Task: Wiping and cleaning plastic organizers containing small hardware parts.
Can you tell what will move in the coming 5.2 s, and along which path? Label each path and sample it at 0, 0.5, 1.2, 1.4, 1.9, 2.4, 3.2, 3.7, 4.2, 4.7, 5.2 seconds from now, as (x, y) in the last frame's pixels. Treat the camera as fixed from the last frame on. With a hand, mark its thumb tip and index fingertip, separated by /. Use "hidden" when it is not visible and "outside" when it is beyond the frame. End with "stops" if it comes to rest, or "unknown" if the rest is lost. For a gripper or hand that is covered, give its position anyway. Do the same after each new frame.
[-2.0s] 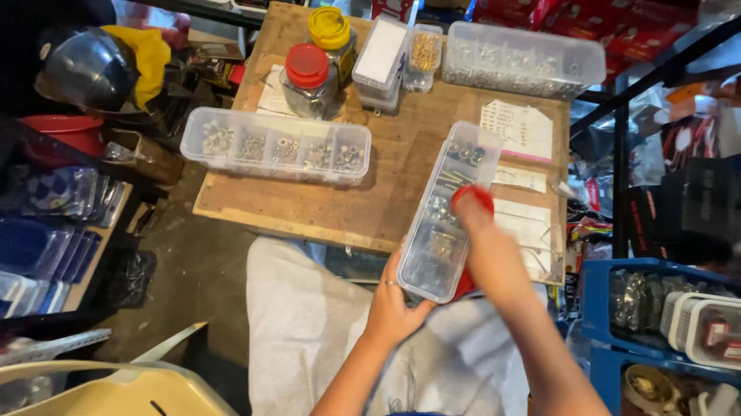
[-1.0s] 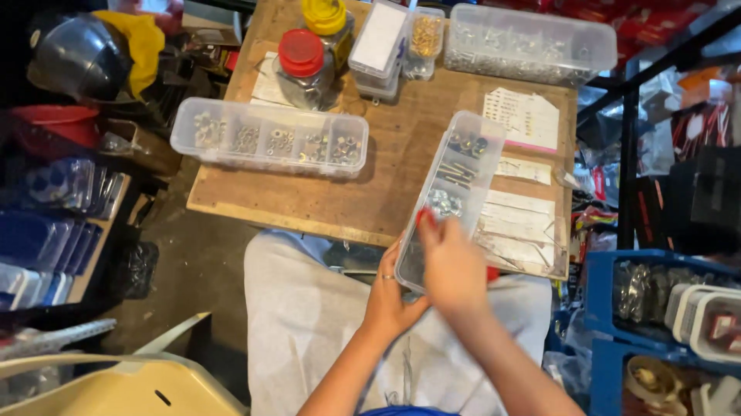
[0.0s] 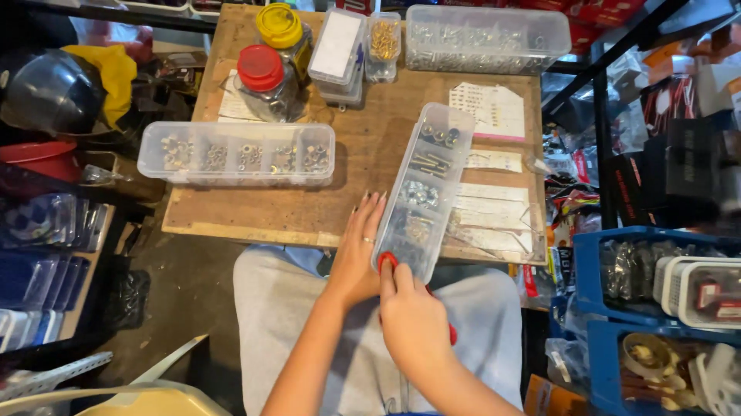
clear plastic organizer with bolts and nuts: (424, 193) (424, 187) (423, 189) (426, 187) (428, 190) (439, 196) (424, 193) (428, 185) (423, 186) (422, 176) (416, 177)
red cleaning cloth: (417, 297) (416, 253) (415, 250) (412, 241) (427, 239) (441, 218) (444, 206) (442, 205) (447, 209) (441, 208) (401, 234)
left hand: (393, 259)/(384, 195) (405, 279)/(390, 196) (403, 278)/(371, 195) (398, 261)/(376, 200) (400, 279)/(380, 195) (462, 240)/(458, 201) (439, 149)/(449, 114) (465, 148)/(471, 122) (451, 156)/(464, 132) (433, 235)/(426, 206) (406, 276)/(388, 239)
right hand: (389, 303)/(387, 258) (414, 206)/(411, 182) (398, 218)/(383, 190) (360, 287)/(383, 234) (400, 193)/(407, 182) (468, 213)/(469, 197) (444, 129)/(451, 107) (464, 136)/(474, 106) (470, 130)/(458, 109) (426, 183)/(413, 156) (402, 211)/(401, 198)

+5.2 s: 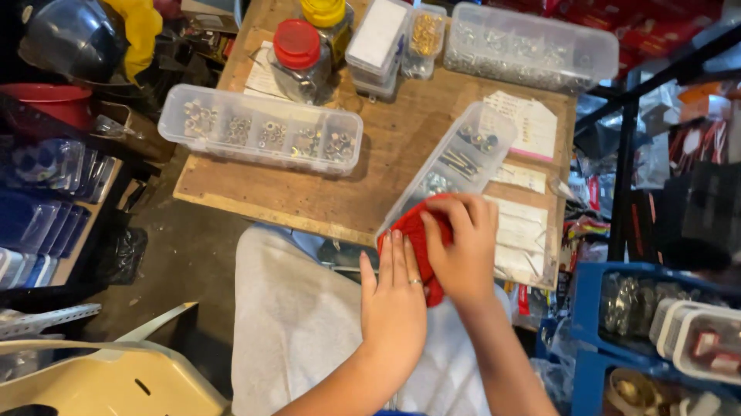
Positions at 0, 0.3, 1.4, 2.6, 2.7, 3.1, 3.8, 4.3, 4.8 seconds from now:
red cleaning cloth: (421, 242) (427, 224) (429, 233) (431, 236) (430, 235) (432, 236) stops
left hand: (417, 284)/(405, 243) (414, 257)/(417, 220) (431, 295)/(411, 235) (428, 278)/(417, 226) (430, 275)/(418, 223) (423, 277)/(419, 223) (424, 295)/(411, 239) (400, 279)/(405, 241) (425, 245)/(419, 215)

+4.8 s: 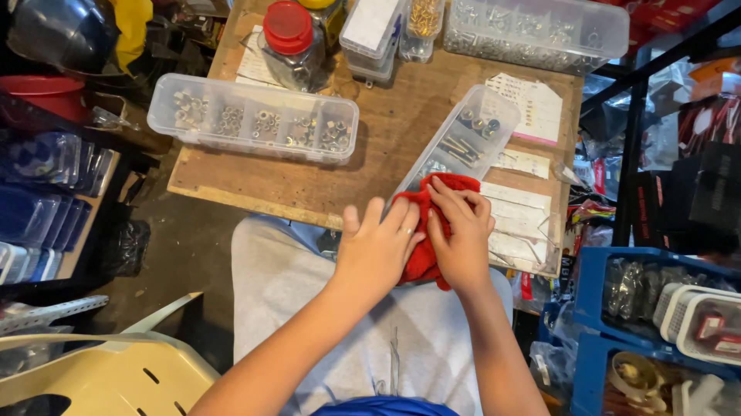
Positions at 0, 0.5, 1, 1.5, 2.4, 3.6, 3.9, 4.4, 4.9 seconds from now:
red cleaning cloth: (431, 229) (429, 225) (426, 235) (420, 242) (433, 236) stops
left hand: (423, 232)/(416, 202) (413, 248)/(407, 207) (393, 264)/(380, 213) (386, 263)/(385, 224) (407, 255)/(390, 195) (410, 258)/(403, 203) (407, 262)/(409, 209) (410, 255)/(410, 212) (400, 258)/(399, 211)
right hand: (431, 212)/(425, 189) (426, 213)/(424, 189) (374, 264)/(376, 230) (357, 297)/(386, 244) (402, 275)/(410, 234) (401, 261)/(401, 230) (404, 252)/(402, 218) (399, 255)/(404, 216) (418, 233)/(404, 184)

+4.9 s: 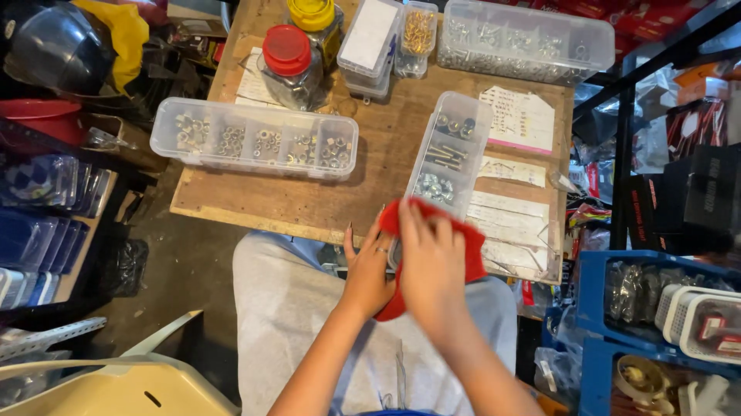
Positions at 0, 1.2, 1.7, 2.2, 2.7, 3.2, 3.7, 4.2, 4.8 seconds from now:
red cleaning cloth: (431, 252) (432, 215) (444, 188) (444, 210) (447, 183) (449, 174) (451, 173) (450, 164) (426, 248)
left hand: (400, 271)/(397, 225) (404, 254)/(407, 222) (416, 276)/(402, 227) (406, 268)/(395, 212) (418, 275)/(397, 212) (423, 278)/(397, 215) (422, 277)/(398, 213) (422, 273)/(399, 215) (402, 256)/(405, 228)
right hand: (417, 247)/(402, 199) (386, 159)/(420, 121) (419, 128)/(460, 97) (424, 164)/(468, 132) (425, 108)/(467, 81) (419, 82)/(450, 70) (432, 71)/(462, 69) (398, 96)/(409, 76) (350, 265)/(399, 211)

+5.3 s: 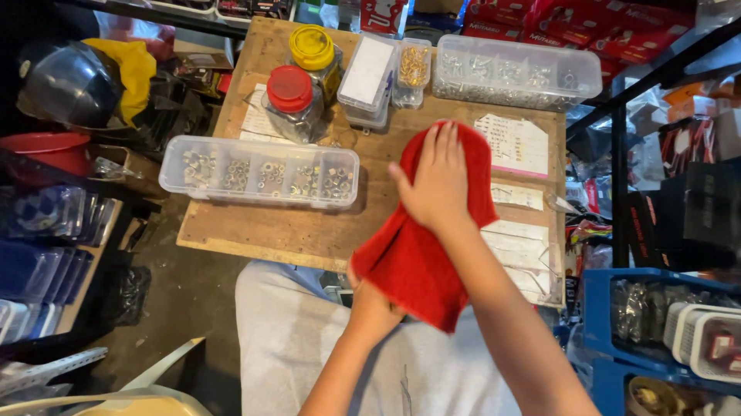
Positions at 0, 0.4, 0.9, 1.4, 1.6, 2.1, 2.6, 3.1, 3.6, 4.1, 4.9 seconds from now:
red cleaning cloth: (427, 228) (428, 221) (431, 217) (423, 239) (428, 223) (428, 220) (429, 220) (426, 211) (416, 257) (414, 297) (416, 262)
left hand: (414, 299)/(406, 268) (414, 296)/(403, 266) (416, 300)/(401, 255) (411, 297)/(401, 264) (414, 297)/(404, 267) (413, 293)/(403, 264) (412, 296)/(405, 270) (419, 296)/(401, 252) (410, 286)/(399, 251) (407, 277)/(403, 241) (408, 281)/(405, 246)
right hand: (389, 169)/(434, 129) (404, 162)/(447, 129) (405, 154)/(452, 123) (392, 194)/(437, 162) (400, 165)/(446, 134) (392, 161)/(433, 131) (389, 163)/(430, 133) (399, 135)/(449, 108) (377, 254)/(413, 201) (401, 342)/(415, 296) (378, 233)/(413, 191)

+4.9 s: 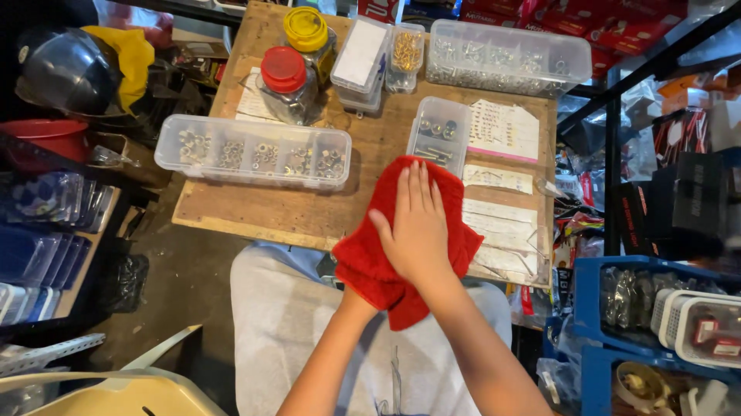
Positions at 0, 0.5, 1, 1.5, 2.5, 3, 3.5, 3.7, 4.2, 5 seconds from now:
red cleaning cloth: (410, 243) (382, 253) (377, 263) (387, 252) (414, 197) (397, 272) (419, 179) (418, 193) (415, 238) (423, 165)
left hand: (402, 264)/(399, 229) (364, 284)/(361, 254) (361, 282)/(358, 252) (364, 282)/(362, 251) (401, 276)/(402, 236) (407, 277)/(398, 260) (411, 276)/(394, 229) (406, 270)/(394, 234) (400, 269)/(400, 242) (411, 268)/(401, 223)
right hand: (372, 215)/(407, 173) (380, 255)/(402, 217) (370, 264)/(399, 230) (364, 260)/(402, 227) (399, 143)/(429, 111) (365, 319)/(389, 265) (399, 128)/(422, 102) (397, 157)/(416, 116) (394, 253)/(398, 211) (418, 113)/(424, 82)

